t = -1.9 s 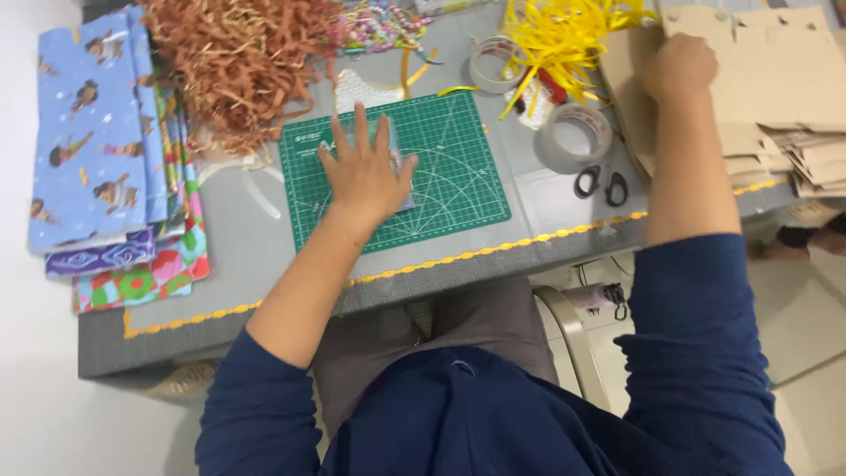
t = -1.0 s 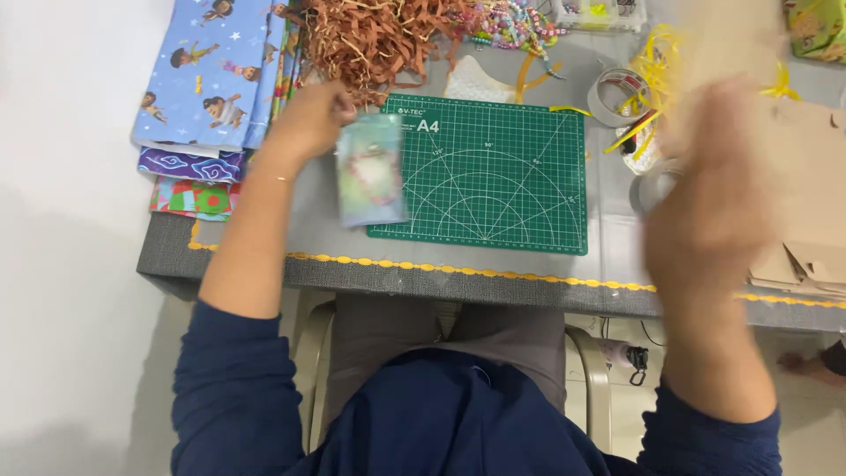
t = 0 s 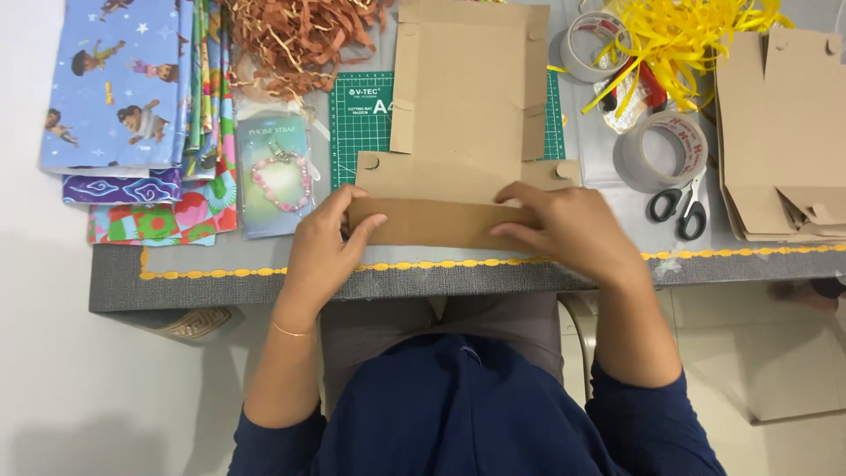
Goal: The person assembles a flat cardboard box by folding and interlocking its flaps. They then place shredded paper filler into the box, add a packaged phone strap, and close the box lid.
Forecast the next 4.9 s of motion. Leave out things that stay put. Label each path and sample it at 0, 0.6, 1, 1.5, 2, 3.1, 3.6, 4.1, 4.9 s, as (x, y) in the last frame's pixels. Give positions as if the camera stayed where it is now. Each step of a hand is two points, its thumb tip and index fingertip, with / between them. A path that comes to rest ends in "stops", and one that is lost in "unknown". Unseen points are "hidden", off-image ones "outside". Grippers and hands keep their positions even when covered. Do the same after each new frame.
brown cardboard box: (465, 126) (471, 143) (472, 143) (471, 142) (470, 139) (466, 168) (473, 184) (470, 160) (470, 152)
left hand: (381, 219)/(370, 203) (383, 211)/(365, 193) (387, 210)/(371, 178) (462, 254)/(470, 207) (433, 260)/(426, 193) (424, 305)/(431, 224) (375, 254)/(403, 234) (393, 188)/(360, 174) (434, 217)/(426, 175)
right hand: (501, 226)/(502, 202) (573, 216)/(583, 182) (559, 233)/(570, 197) (493, 252)/(479, 217) (503, 263)/(517, 210) (526, 291)/(524, 241) (585, 261)/(565, 248) (551, 185)/(589, 142) (438, 187)/(420, 151)

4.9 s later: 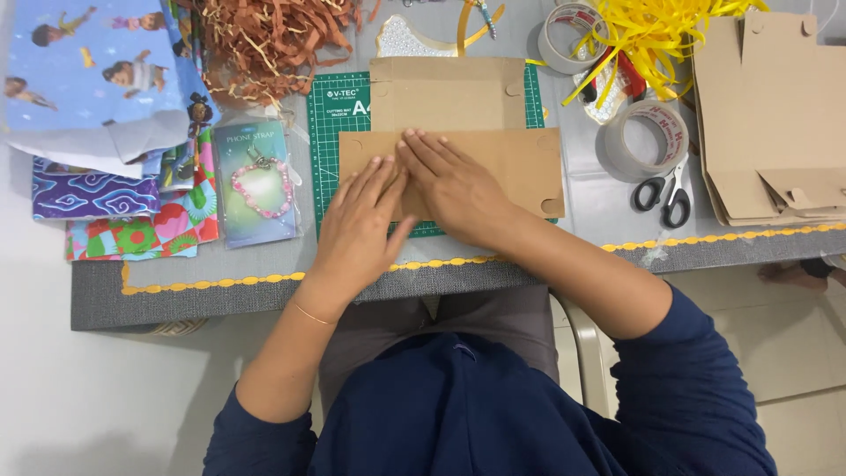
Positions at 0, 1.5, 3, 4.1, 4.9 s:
brown cardboard box: (449, 148) (429, 156) (434, 156) (461, 167) (429, 175)
left hand: (416, 215)/(407, 174) (431, 181)/(428, 131) (445, 159)/(429, 101) (378, 193)/(374, 143) (407, 217)/(430, 186)
right hand: (419, 185)/(400, 149) (496, 218)/(504, 170) (487, 227)/(491, 215) (587, 165)/(595, 156) (434, 249)/(435, 207)

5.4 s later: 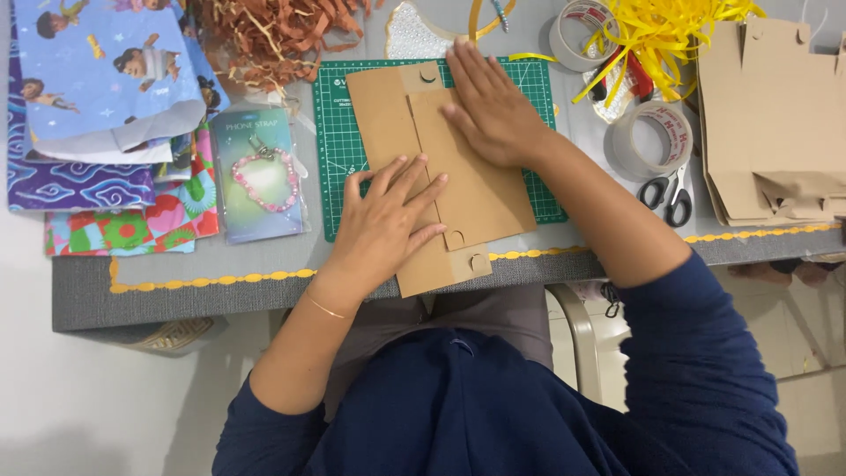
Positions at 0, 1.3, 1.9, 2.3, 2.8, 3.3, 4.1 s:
brown cardboard box: (443, 172) (444, 173) (446, 171) (499, 148) (457, 119) (460, 122) (447, 137)
left hand: (443, 226)/(444, 179) (447, 226)/(444, 172) (424, 208)/(430, 150) (404, 210)/(435, 167) (440, 242)/(420, 152) (416, 224)/(421, 196) (462, 270)/(486, 236)
right hand: (448, 107)/(448, 54) (445, 88)/(460, 24) (515, 229)/(498, 163) (574, 115)/(567, 90) (505, 22)/outside (548, 226)/(540, 187) (567, 251)/(548, 252)

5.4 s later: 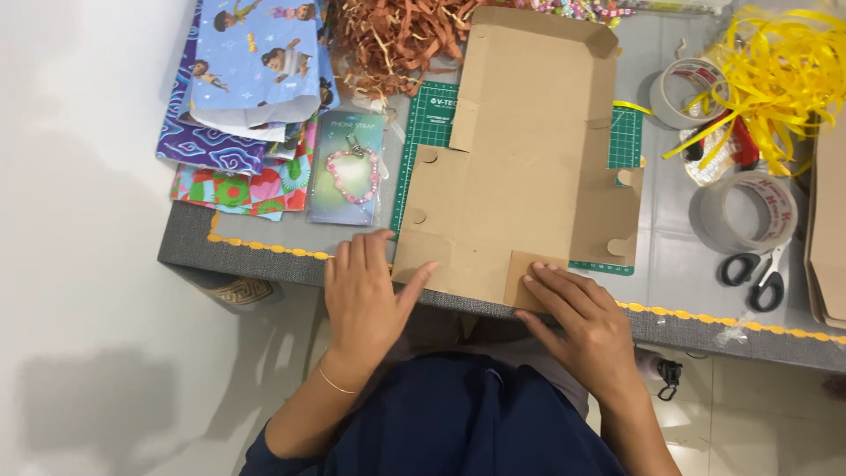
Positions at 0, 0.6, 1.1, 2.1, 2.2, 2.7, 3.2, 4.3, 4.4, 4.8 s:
left hand: (439, 269)/(392, 239) (478, 278)/(484, 254) (486, 274)/(440, 249) (487, 280)/(416, 217) (487, 281)/(425, 220) (485, 278)/(430, 222) (471, 279)/(500, 242) (487, 281)/(489, 176) (487, 281)/(487, 174) (488, 284)/(494, 177)
right hand: (521, 308)/(524, 281) (539, 292)/(527, 280) (545, 293)/(601, 268) (538, 296)/(553, 257) (538, 296)/(552, 258) (538, 298)/(549, 261) (533, 299)/(544, 260) (543, 222)/(550, 186) (543, 223)/(549, 189) (575, 168)/(569, 151)

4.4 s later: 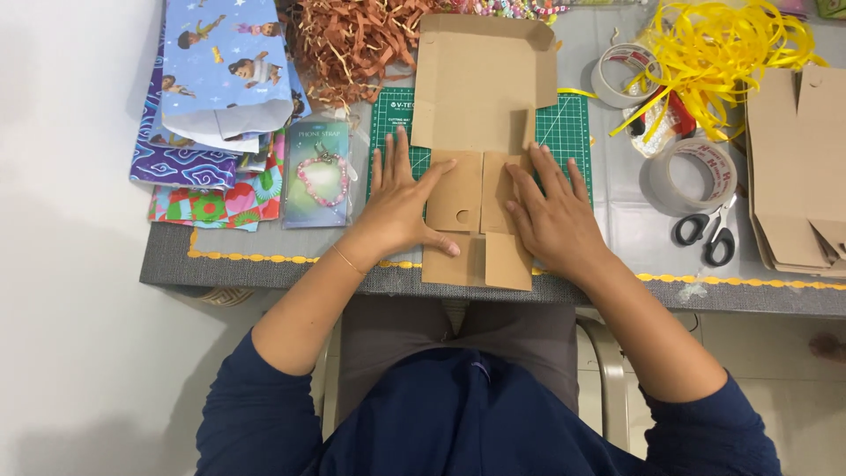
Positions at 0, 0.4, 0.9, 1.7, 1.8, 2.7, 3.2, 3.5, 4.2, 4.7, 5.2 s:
brown cardboard box: (482, 152) (481, 152) (479, 151) (481, 154) (482, 156) (483, 149) (486, 149) (491, 147) (400, 204) (421, 162) (431, 164)
left hand: (461, 261)/(451, 162) (462, 264)/(457, 164) (458, 151)/(418, 88) (461, 165)/(450, 70) (462, 164)/(451, 68) (448, 66)/(463, 50) (432, 79)/(450, 76) (420, 49)/(439, 57) (319, 219)/(336, 205) (349, 220)/(365, 202) (508, 214)/(524, 181)
right hand: (508, 202)/(509, 170) (532, 149)/(524, 134) (531, 129)/(546, 99) (512, 91)/(523, 55) (523, 60)/(529, 37) (531, 52)/(522, 37) (571, 98)/(545, 80) (592, 90)/(567, 59) (567, 261)/(560, 207) (564, 245)/(558, 242) (563, 229)/(556, 225)

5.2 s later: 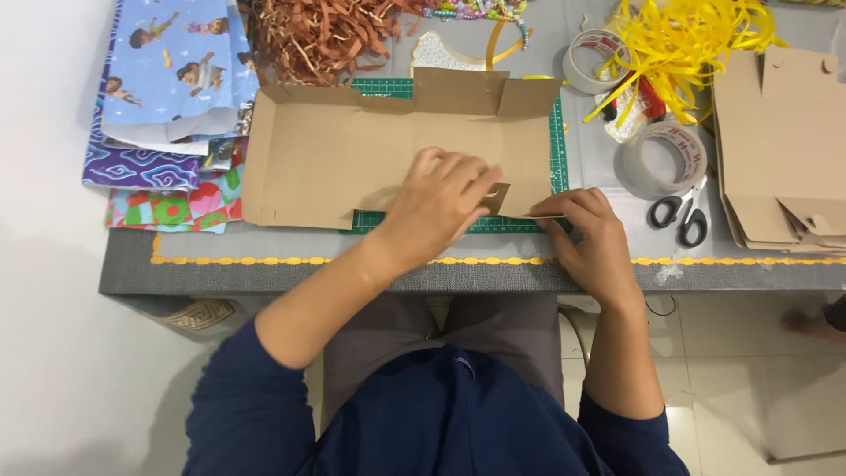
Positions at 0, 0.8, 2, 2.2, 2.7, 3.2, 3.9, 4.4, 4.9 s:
brown cardboard box: (403, 156) (377, 123) (383, 109) (382, 110) (379, 113) (383, 127) (432, 169) (447, 148) (541, 92)
left hand: (484, 204)/(499, 169) (481, 170)/(470, 187) (475, 166)/(467, 184) (475, 167)/(468, 182) (463, 171)/(462, 160) (466, 190)/(471, 188) (321, 176)/(270, 144) (307, 72)/(314, 62) (480, 83)/(477, 72)
right hand: (540, 217)/(532, 213) (502, 173)/(486, 166) (482, 161)/(477, 160) (484, 167)/(476, 161) (476, 177)/(476, 164) (485, 180)/(491, 176) (568, 138)/(537, 149) (568, 169)/(553, 171) (492, 166)/(480, 163)

